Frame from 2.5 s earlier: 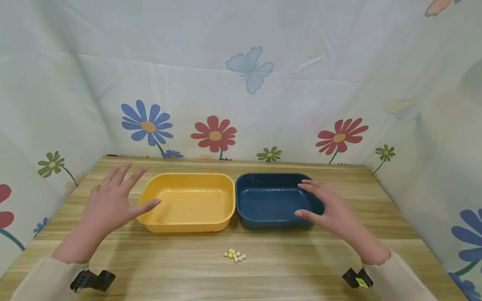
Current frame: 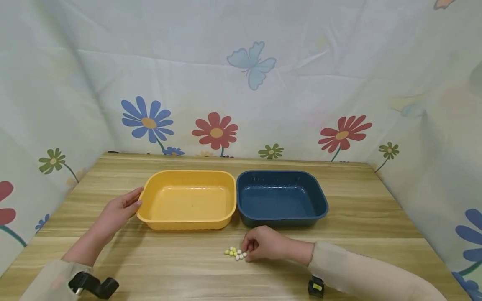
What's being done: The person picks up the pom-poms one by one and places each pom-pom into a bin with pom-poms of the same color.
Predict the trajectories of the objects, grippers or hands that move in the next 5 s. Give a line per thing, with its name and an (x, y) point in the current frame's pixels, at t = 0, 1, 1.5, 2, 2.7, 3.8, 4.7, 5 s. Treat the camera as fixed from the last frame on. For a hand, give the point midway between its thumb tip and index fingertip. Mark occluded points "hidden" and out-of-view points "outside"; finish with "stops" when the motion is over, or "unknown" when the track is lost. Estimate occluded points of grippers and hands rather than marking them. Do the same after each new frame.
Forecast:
white pom-pom: (245, 254) (248, 234) (256, 205) (259, 179) (266, 183) (269, 202) stops
right hand: (241, 253) (244, 234) (252, 207) (255, 182) (261, 184) (265, 201) (265, 190) (269, 177)

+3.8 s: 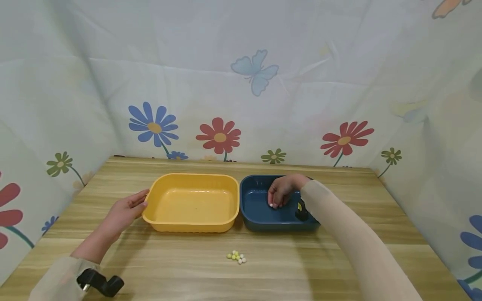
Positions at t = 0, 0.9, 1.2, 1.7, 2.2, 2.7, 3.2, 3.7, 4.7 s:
white pom-pom: (244, 260) (244, 260) (244, 260) (244, 260) (244, 260) (244, 260) (246, 260) (247, 258) (262, 199)
right hand: (268, 205) (267, 194) (272, 180) (268, 204) (251, 243) (242, 258) (242, 258) (242, 257) (257, 201)

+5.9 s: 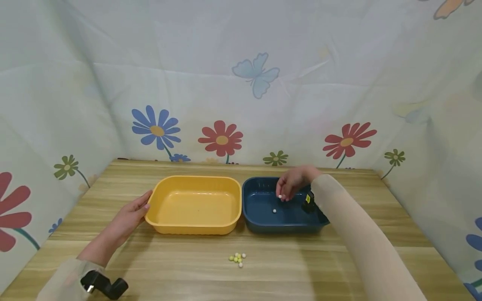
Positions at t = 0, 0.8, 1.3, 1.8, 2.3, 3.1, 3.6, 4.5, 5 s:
white pom-pom: (280, 196) (281, 205) (279, 209) stops
right hand: (275, 197) (277, 204) (277, 204) (275, 199) (267, 192) (249, 235) (246, 251) (243, 254) (243, 255)

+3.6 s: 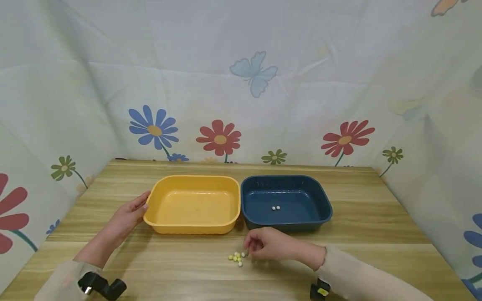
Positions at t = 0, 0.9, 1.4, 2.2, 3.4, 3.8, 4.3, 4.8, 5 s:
white pom-pom: (242, 254) (243, 254) (244, 255) (261, 219) (276, 188) (281, 198) (284, 204) (284, 207) (283, 210)
right hand: (244, 250) (242, 253) (242, 254) (256, 219) (271, 188) (277, 198) (280, 204) stops

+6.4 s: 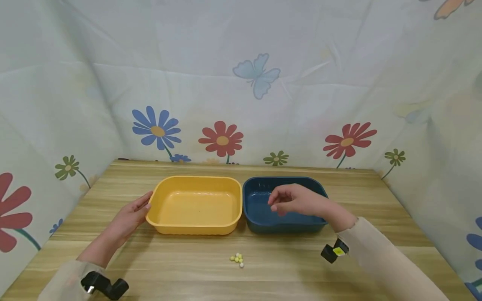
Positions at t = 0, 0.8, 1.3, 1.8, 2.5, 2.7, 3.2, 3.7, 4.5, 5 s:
pair of yellow pom-poms: (240, 258) (240, 258) (240, 258) (239, 259) (239, 255) (241, 254) (239, 252) (233, 219) (207, 179) (197, 185)
right hand: (266, 206) (243, 249) (238, 254) (238, 255) (237, 255) (240, 254) (235, 254) (228, 221) (204, 182) (193, 186)

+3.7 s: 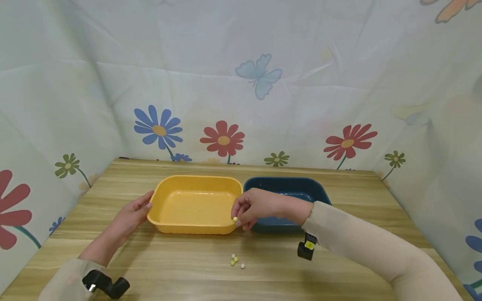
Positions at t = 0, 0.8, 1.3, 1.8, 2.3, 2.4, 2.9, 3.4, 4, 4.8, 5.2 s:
pair of yellow pom-poms: (235, 219) (209, 179) (199, 184) (196, 199) (194, 203) (193, 203) (191, 202) (191, 203) stops
right hand: (230, 221) (206, 181) (194, 185) (192, 199) (191, 202) (190, 203) (189, 202) (188, 203) (187, 203) (180, 176) (197, 176)

